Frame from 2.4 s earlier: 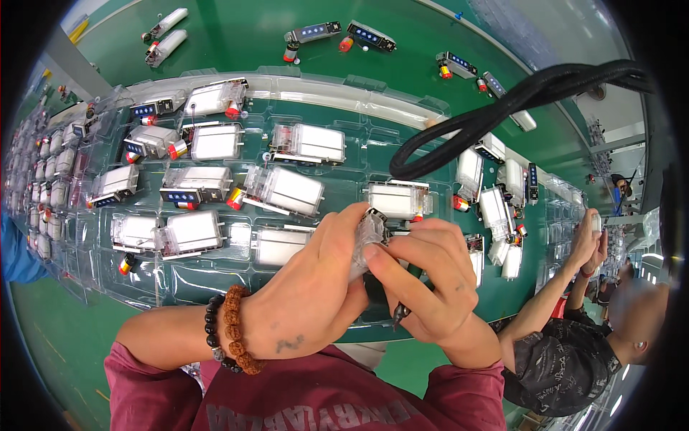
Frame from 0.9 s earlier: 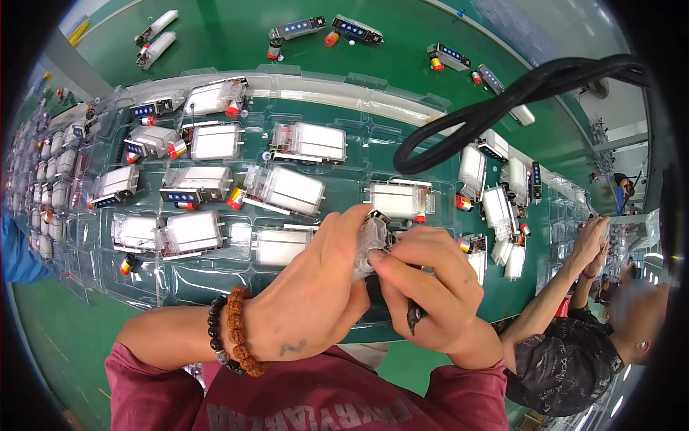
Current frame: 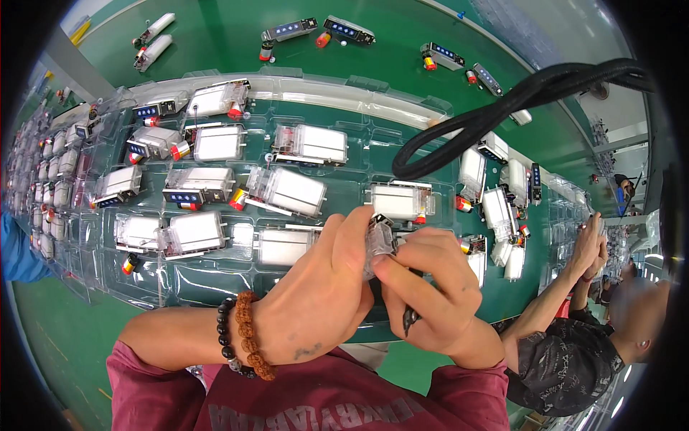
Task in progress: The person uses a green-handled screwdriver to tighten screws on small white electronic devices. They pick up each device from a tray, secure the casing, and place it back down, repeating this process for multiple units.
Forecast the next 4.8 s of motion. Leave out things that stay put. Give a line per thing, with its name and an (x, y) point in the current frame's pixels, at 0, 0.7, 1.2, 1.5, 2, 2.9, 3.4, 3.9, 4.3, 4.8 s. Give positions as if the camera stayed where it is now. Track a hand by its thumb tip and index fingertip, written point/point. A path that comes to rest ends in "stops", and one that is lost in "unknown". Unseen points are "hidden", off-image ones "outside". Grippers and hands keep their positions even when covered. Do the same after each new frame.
white electronic device in clear casing: (378, 244) (369, 240) (368, 243) (370, 242) (365, 240) (356, 271) (354, 281) (352, 277) stops
green-handled cutting pliers: (410, 316) (414, 308) (402, 317) (398, 321) (478, 298) (480, 304) (476, 303) (478, 318) (473, 335) (473, 334)
left hand: (357, 285)/(367, 206) (351, 280)/(365, 207) (348, 283)/(364, 207) (361, 282)/(362, 205) (355, 274)/(367, 203) (362, 291)/(358, 220) (360, 298)/(360, 235) (359, 301)/(358, 234) (358, 298)/(356, 230) (358, 299)/(357, 228)
right hand: (388, 298)/(382, 259) (382, 276)/(380, 255) (380, 293)/(378, 259) (383, 281)/(378, 264) (443, 264)/(444, 236) (437, 316)/(448, 288) (425, 314)/(432, 286) (443, 339)/(439, 303) (409, 341)/(424, 318) (403, 340)/(419, 315)

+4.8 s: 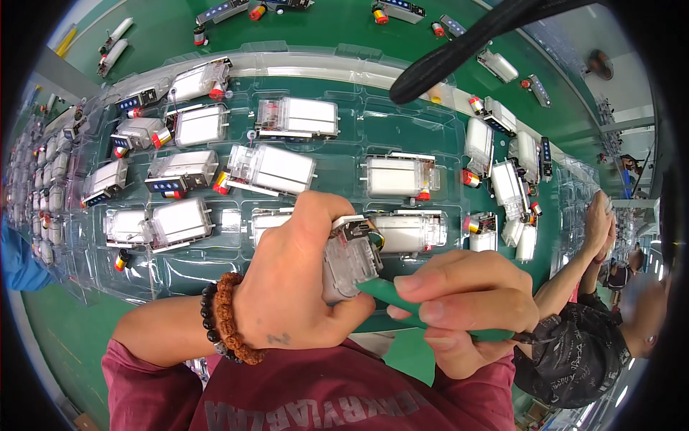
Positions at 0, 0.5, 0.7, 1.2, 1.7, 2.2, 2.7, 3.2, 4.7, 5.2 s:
green-handled cutting pliers: (482, 333) (468, 351) (487, 322) (484, 322) (468, 345) (474, 328) (476, 335) (476, 323) (477, 317) (462, 336)
right hand: (402, 336)/(420, 311) (388, 332)/(402, 316) (430, 337)/(435, 303) (425, 336)/(427, 299) (391, 331)/(402, 310) (394, 325)/(408, 300) (398, 327)/(409, 307) (405, 327)/(412, 304) (424, 333)/(417, 299) (384, 316)/(392, 301)

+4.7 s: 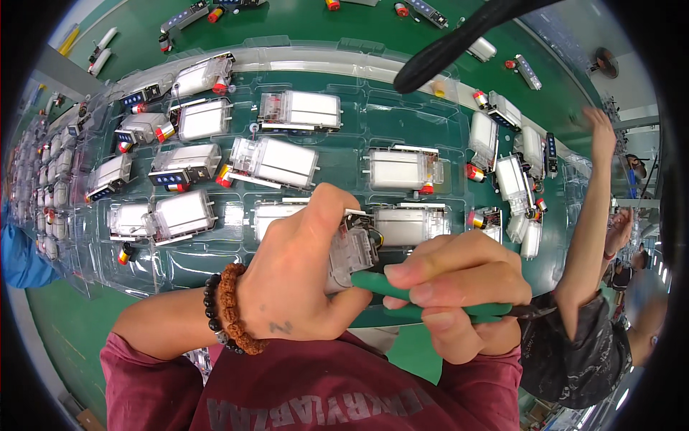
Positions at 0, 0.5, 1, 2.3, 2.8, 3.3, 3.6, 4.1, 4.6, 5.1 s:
white electronic device in clear casing: (351, 252) (352, 245) (349, 247) (348, 256) (355, 242) (346, 240) (333, 241) (341, 211) (230, 11) (225, 11)
green-handled cutting pliers: (481, 310) (466, 331) (486, 298) (488, 310) (468, 313) (492, 291) (499, 303) (550, 261) (538, 260) (527, 257)
left hand: (353, 279)/(353, 205) (354, 271)/(348, 203) (355, 274)/(352, 199) (358, 284)/(358, 205) (354, 267)/(344, 200) (351, 263)/(342, 194) (352, 262)/(343, 192) (343, 263)/(341, 151) (243, 24)/(204, 10) outside
right hand: (426, 327)/(420, 292) (386, 310)/(394, 294) (427, 299)/(428, 279) (444, 335)/(431, 294) (408, 311)/(405, 282) (438, 285)/(442, 260) (444, 300)/(451, 275) (571, 248)/(558, 219) (530, 235)/(526, 216) (510, 239)/(511, 217)

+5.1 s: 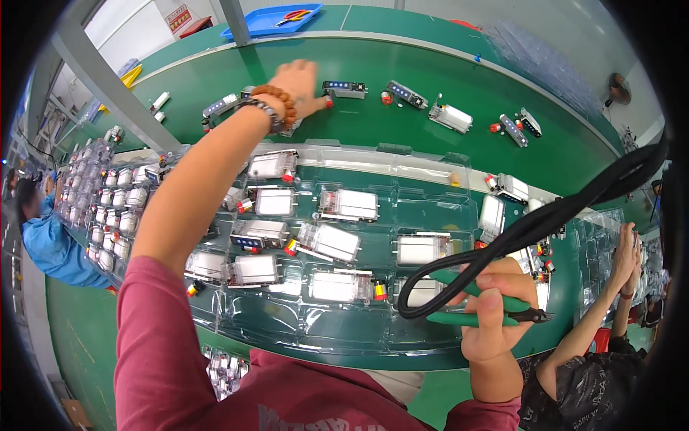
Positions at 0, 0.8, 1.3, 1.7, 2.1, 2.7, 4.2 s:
white electronic device in clear casing: (287, 109) (280, 124) stops
green-handled cutting pliers: (497, 308) hidden hidden (449, 296) (459, 317) (448, 324) (441, 302)
white electronic device in clear casing: (343, 89) (386, 273) (390, 261) (373, 269) (372, 278) (382, 290) (367, 292)
left hand: (326, 91)/(310, 68) (384, 248)/(383, 262) (396, 291)/(409, 235) (382, 289)/(393, 260) (380, 304)/(393, 255) (378, 307)/(395, 260) (371, 302)/(386, 257)
right hand: (484, 296)/(484, 282) (401, 304)/(402, 257) (411, 269)/(421, 241) (416, 283)/(418, 264) (414, 288)/(417, 273) (404, 296)/(407, 287) (396, 310)/(399, 292)

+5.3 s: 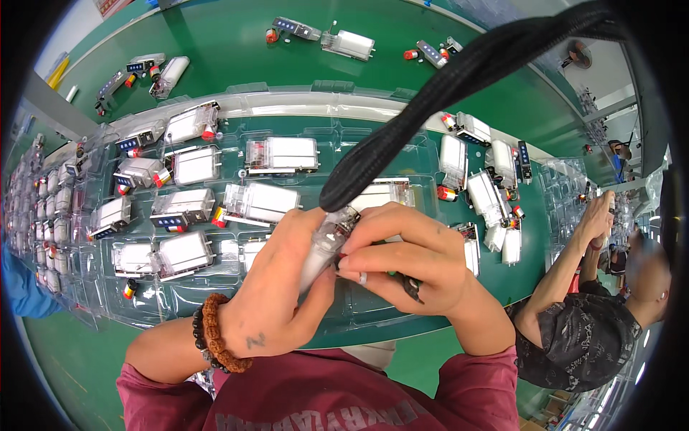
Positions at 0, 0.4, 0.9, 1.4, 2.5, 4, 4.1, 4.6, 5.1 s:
green-handled cutting pliers: (408, 283) (370, 260) (365, 255) (365, 267) (421, 261) (385, 292) (386, 293) (403, 197) (403, 200)
white electronic device in clear casing: (325, 246) (302, 247) (300, 244) (316, 239) (336, 241) (350, 242) (347, 240) (317, 241) (325, 216)
left hand: (323, 273)/(326, 207) (300, 268)/(290, 209) (309, 265)/(289, 214) (304, 270)/(305, 207) (352, 276)/(344, 215) (341, 278)/(348, 211) (337, 276)/(345, 209) (309, 282)/(307, 211) (309, 263)/(300, 205)
right hand: (352, 275)/(351, 265) (344, 273)/(354, 261) (346, 283)/(352, 272) (353, 271)/(366, 263) (369, 256)/(370, 249) (378, 270)/(371, 238) (377, 273)/(367, 240) (357, 286)/(359, 247) (355, 278)/(365, 247)

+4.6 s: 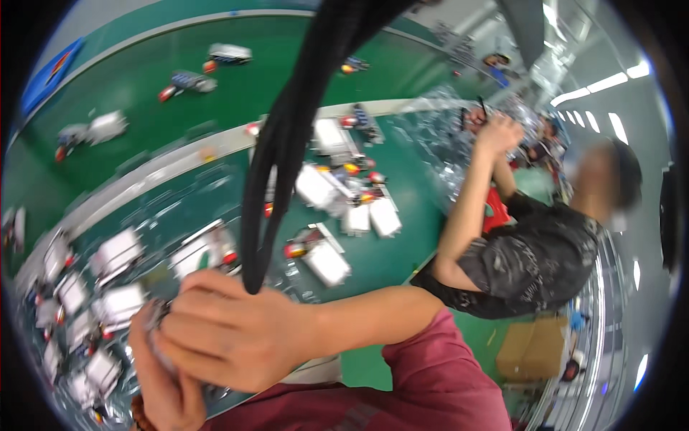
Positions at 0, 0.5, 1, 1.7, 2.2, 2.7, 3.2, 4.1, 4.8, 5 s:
green-handled cutting pliers: (203, 262) (214, 259) (225, 297) (248, 355) (245, 355) (251, 348) (249, 342) (248, 350) (248, 348) (248, 359)
white electronic device in clear casing: (157, 334) (156, 308) (178, 323) (183, 321) (183, 318) (187, 313) (186, 311) (186, 312) (189, 310) (193, 312)
left hand: (182, 364)/(148, 304) (173, 348)/(147, 297) (197, 344)/(161, 287) (198, 345)/(164, 288) (199, 345)/(165, 287) (201, 345)/(166, 287) (199, 340)/(161, 282) (199, 346)/(163, 287) stops
right hand: (204, 362)/(174, 336) (201, 355)/(187, 328) (233, 346)/(188, 319) (232, 341)/(191, 323) (230, 345)/(190, 325) (240, 344)/(190, 325) (234, 333)/(189, 315) (232, 339)/(194, 322) (237, 337)/(194, 319) (240, 345)/(195, 326)

